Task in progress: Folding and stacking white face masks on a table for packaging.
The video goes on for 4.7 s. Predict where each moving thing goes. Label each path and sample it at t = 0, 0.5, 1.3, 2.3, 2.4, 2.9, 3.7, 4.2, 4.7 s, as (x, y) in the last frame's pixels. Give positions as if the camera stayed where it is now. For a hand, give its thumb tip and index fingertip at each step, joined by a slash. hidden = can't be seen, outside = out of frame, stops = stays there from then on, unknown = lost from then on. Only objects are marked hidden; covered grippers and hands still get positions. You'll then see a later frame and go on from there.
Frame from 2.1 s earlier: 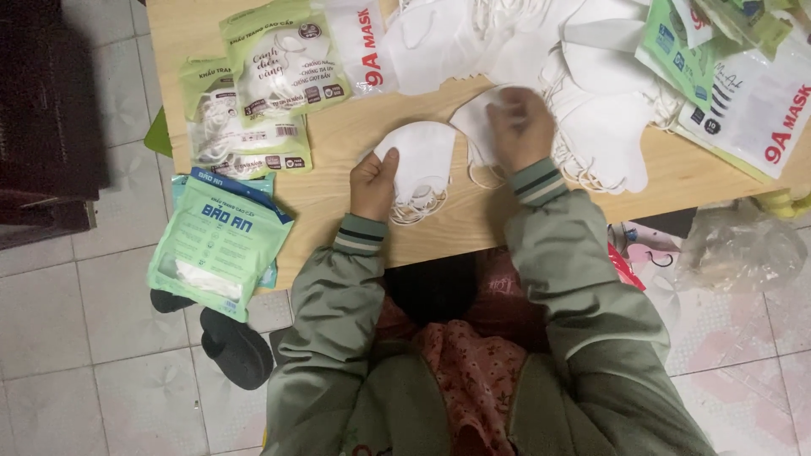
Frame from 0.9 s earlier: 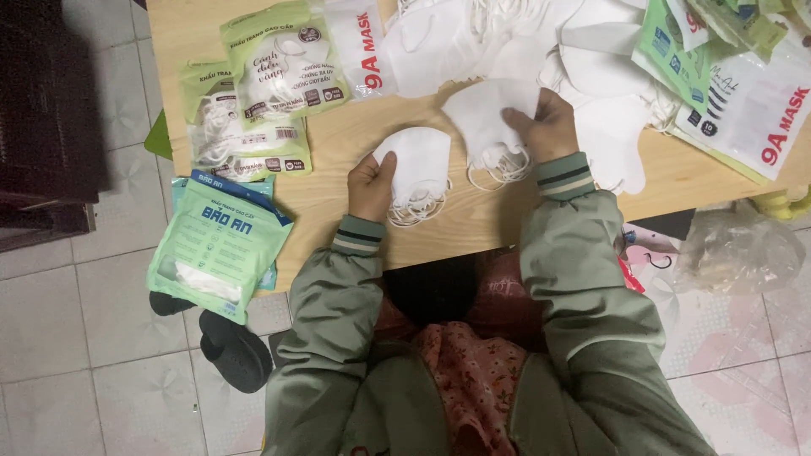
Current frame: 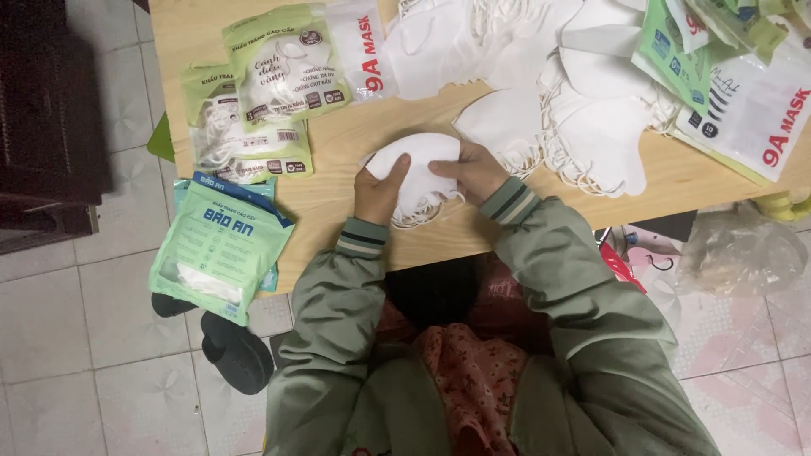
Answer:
white face mask: (499, 120) (487, 124) (486, 114) (423, 163) hidden hidden hidden hidden hidden
white face mask: hidden hidden hidden (488, 121) (489, 122) (489, 125) (429, 156) (408, 163) hidden
white face mask: hidden hidden hidden hidden hidden hidden (514, 117) (488, 124) (490, 125)
left hand: (414, 154)/(405, 147) (407, 162)/(388, 145) (396, 154)/(394, 148) (393, 154)/(394, 150) (394, 156)/(393, 154) (381, 155)/(367, 140) (394, 155)/(389, 142) (393, 158)/(340, 121) (390, 157)/(395, 148)
right hand: (421, 163)/(422, 148) (505, 117)/(528, 93) (524, 101)/(525, 102) (500, 128)/(530, 89) (501, 130)/(535, 85) (513, 109)/(555, 68) (453, 137)/(453, 116) (507, 119)/(528, 93) (515, 123)/(553, 77)

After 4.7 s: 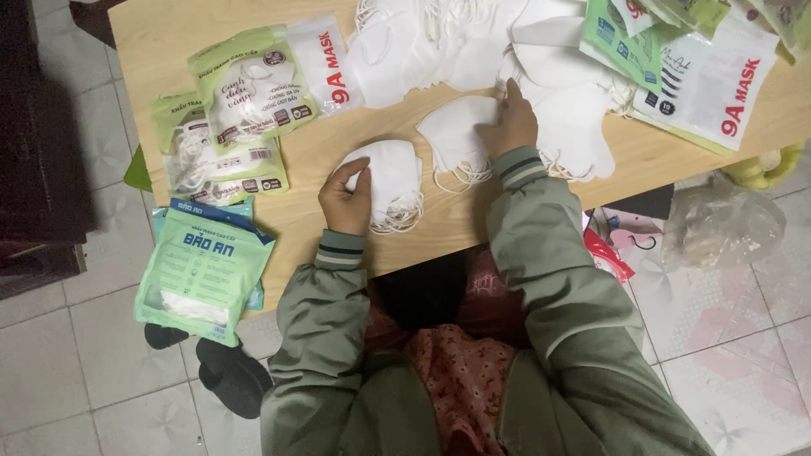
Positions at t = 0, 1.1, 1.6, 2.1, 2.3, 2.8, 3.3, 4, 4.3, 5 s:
white face mask: (457, 129) (419, 136) (382, 165) hidden hidden hidden hidden hidden hidden hidden
white face mask: hidden hidden (443, 127) (456, 124) (459, 116) (440, 113) (400, 148) (372, 150) (371, 148) hidden
left hand: (363, 170)/(366, 160) (364, 157)/(367, 156) (353, 163)/(358, 160) (353, 164)/(357, 163) (350, 160)/(348, 156) (351, 165)/(357, 167) (364, 166)/(370, 165) (346, 160)/(351, 154) (338, 166)/(345, 163) (340, 169)/(345, 165)
right hand: (482, 125)/(512, 78) (454, 117)/(455, 111) (458, 115)/(461, 106) (486, 123)/(503, 88) (490, 102)/(501, 85) (470, 104)/(473, 100) (424, 142)/(430, 142) (474, 129)/(484, 108) (467, 124)/(469, 105) (466, 130)/(470, 121)

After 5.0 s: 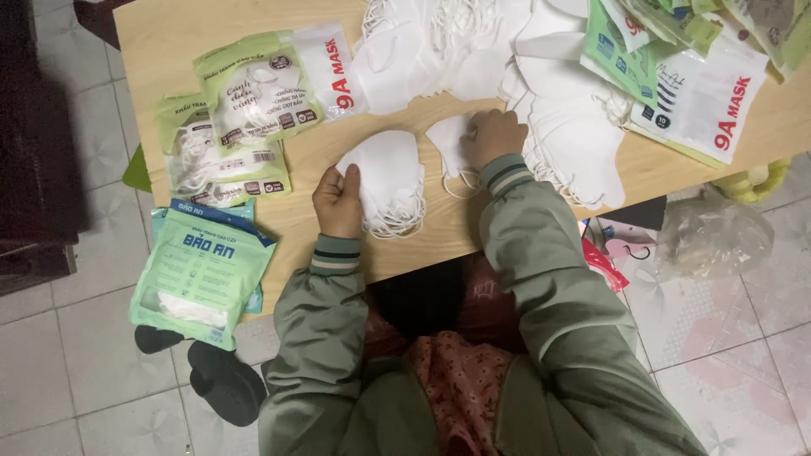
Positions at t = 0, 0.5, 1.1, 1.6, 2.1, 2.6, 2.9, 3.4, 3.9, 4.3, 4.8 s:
stack of white face masks: (385, 177) (388, 179) (388, 179) (392, 187) (395, 184) (386, 177) (388, 176) (391, 182) (385, 181) (376, 173) (350, 161)
white face mask: (452, 139) (453, 140) (448, 138) (409, 171) (397, 173) hidden hidden hidden hidden hidden hidden
white face mask: hidden hidden hidden (450, 118) (450, 118) (448, 127) (448, 118) (390, 169) (382, 173) hidden hidden
left hand: (344, 173)/(349, 170) (345, 175)/(352, 174) (345, 174)/(350, 172) (359, 175)/(363, 174) (362, 175)/(366, 170) (339, 172)/(340, 166) (342, 172)/(344, 167) (347, 171)/(350, 168) (365, 162)/(337, 140) (342, 164)/(342, 153) (316, 165)/(310, 153)
right hand: (470, 138)/(473, 129) (466, 136)/(482, 114) (472, 114)/(465, 105) (429, 137)/(427, 129) (412, 138)/(410, 136) (464, 134)/(479, 105) (464, 113)/(468, 106) (401, 159)/(403, 144) (392, 173)/(393, 154) (404, 145)/(404, 134) (371, 225)/(359, 199)

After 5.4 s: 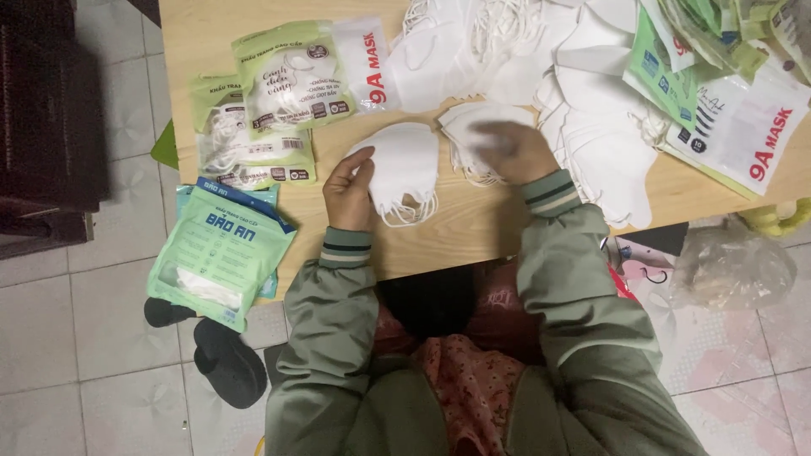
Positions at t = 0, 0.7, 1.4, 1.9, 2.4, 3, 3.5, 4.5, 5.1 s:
stack of white face masks: (400, 167) (407, 172) (407, 172) (402, 175) (407, 173) (409, 177) (405, 174) (419, 181) (417, 179)
white face mask: hidden (480, 129) (478, 128) (418, 152) (407, 165) hidden hidden hidden hidden
white face mask: hidden hidden hidden hidden (492, 129) (479, 130) (482, 127) (421, 175) hidden
left hand: (367, 161)/(365, 148) (376, 164)/(376, 152) (379, 165)/(378, 152) (377, 161)/(375, 151) (372, 151)/(379, 151) (379, 165)/(361, 141) (379, 166)/(380, 153) stops
right hand: (474, 151)/(471, 129) (490, 140)/(516, 91) (499, 120)/(507, 94) (447, 145)/(446, 124) (432, 163)/(427, 139) (491, 139)/(527, 97) (509, 110)/(512, 104) (496, 136)/(525, 102) (519, 110)/(521, 91)

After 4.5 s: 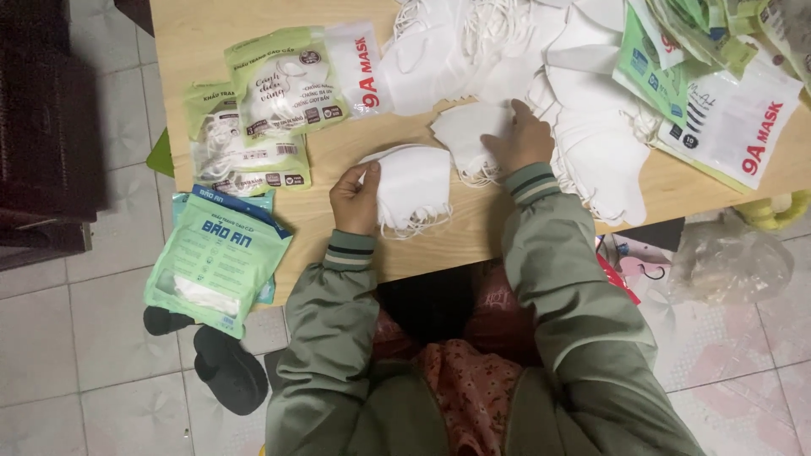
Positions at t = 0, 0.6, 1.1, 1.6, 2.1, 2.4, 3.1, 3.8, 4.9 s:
white face mask: (471, 132) (474, 128) (450, 138) (410, 165) (407, 173) (410, 180) (431, 168) (416, 194) hidden
left hand: (372, 165)/(374, 161) (371, 167)/(373, 161) (366, 161)/(373, 157) (364, 167)/(378, 168) (366, 160)/(379, 169) (374, 161)/(386, 172) (368, 161)/(380, 171) (400, 175)/(394, 159) (392, 176)/(390, 163)
right hand: (487, 137)/(515, 103) (509, 111)/(510, 93) (486, 122)/(490, 102) (444, 146)/(448, 125) (423, 154)/(430, 139) (412, 171)/(415, 148) (452, 137)/(452, 132) (419, 166)/(419, 158) (482, 132)/(495, 121)

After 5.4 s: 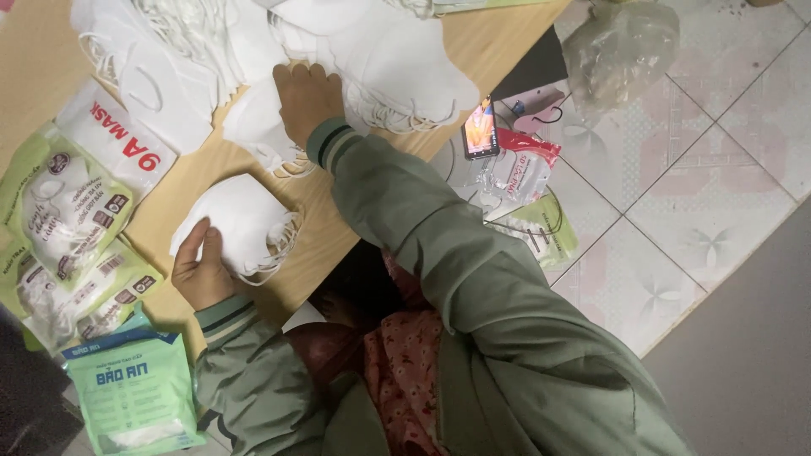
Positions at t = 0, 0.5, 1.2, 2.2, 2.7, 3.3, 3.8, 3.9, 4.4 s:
stack of white face masks: (241, 224) (242, 222) (246, 229) (255, 213) (252, 221) (246, 218) (242, 210) (243, 210) (251, 217)
white face mask: (258, 122) (258, 121) (238, 223) hidden hidden hidden hidden hidden hidden
white face mask: hidden hidden (268, 115) (257, 122) (224, 151) (236, 202) (236, 204) hidden hidden
left hand: (214, 229)/(202, 222) (216, 225)/(204, 218) (216, 218)/(213, 215) (213, 218)/(200, 212) (195, 224)/(194, 210) (200, 220)/(195, 208) (202, 217)/(186, 206) (198, 219)/(174, 208) (207, 223)/(190, 212)
right hand: (298, 102)/(284, 84) (300, 102)/(280, 98) (242, 188)/(234, 183) (306, 104)/(282, 100) (241, 124)/(247, 121) (236, 176)/(244, 164) (277, 113)/(277, 65) (278, 116)/(275, 60) (286, 111)/(273, 83)

